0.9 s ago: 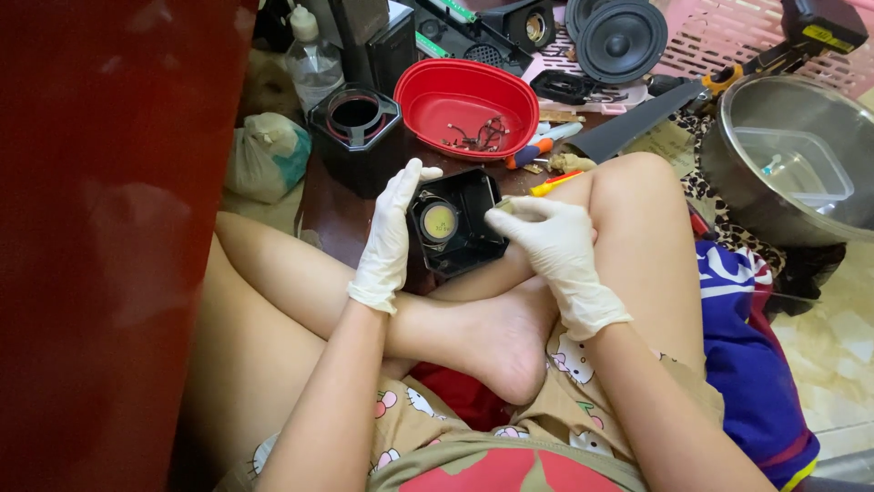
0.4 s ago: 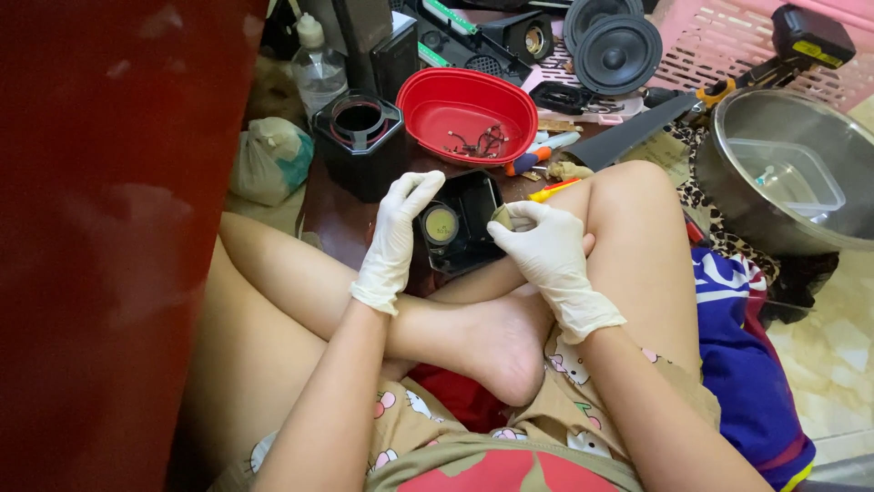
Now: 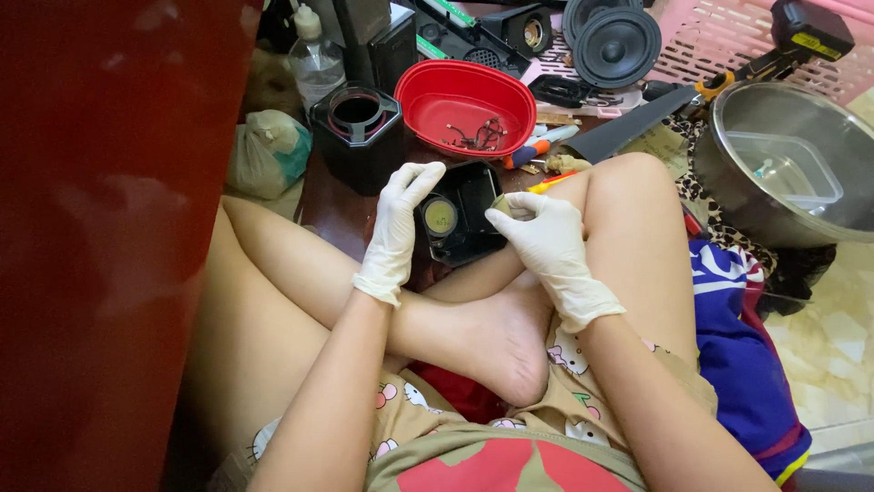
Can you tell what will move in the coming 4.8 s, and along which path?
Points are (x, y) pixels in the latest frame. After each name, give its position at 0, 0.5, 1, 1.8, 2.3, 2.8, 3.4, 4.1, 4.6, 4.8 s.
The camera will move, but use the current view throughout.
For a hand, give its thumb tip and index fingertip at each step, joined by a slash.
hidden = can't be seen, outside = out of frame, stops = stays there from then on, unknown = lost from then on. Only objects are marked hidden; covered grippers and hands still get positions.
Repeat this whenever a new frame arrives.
right hand: (484, 219)/(501, 203) (483, 220)/(501, 200) (483, 225)/(500, 203) (482, 222)/(498, 202) (483, 224)/(500, 205) (483, 219)/(499, 202) (486, 213)/(498, 202) (485, 212)/(491, 202) (484, 208)/(494, 199) (511, 185)/(516, 182)

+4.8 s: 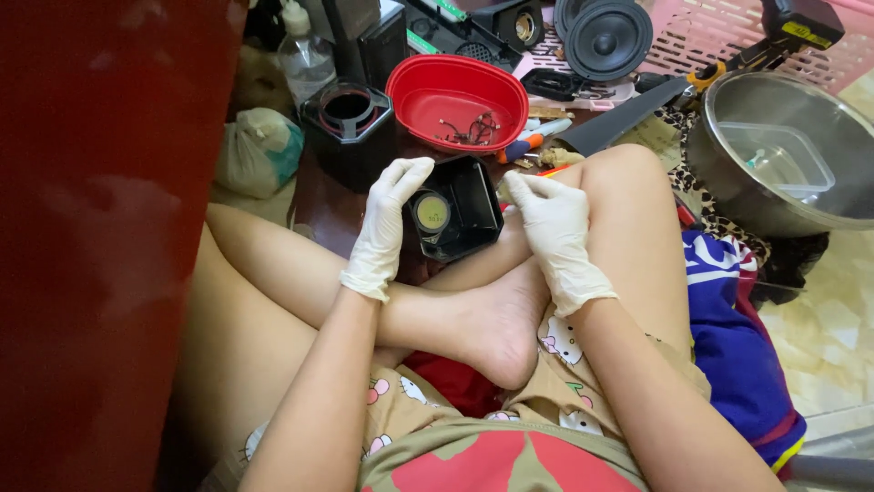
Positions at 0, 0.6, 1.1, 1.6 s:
black open speaker housing with gold magnet: (453, 208) (412, 187) (425, 197) (422, 200)
small tan cleaning pad: (509, 191) (534, 150) (524, 146) (526, 142)
left hand: (427, 169)/(432, 166) (356, 157)/(367, 153) (373, 162)/(383, 158) (374, 165)/(381, 165)
right hand: (504, 180)/(509, 177) (516, 136)/(537, 126) (504, 163)/(526, 137) (509, 163)/(527, 134)

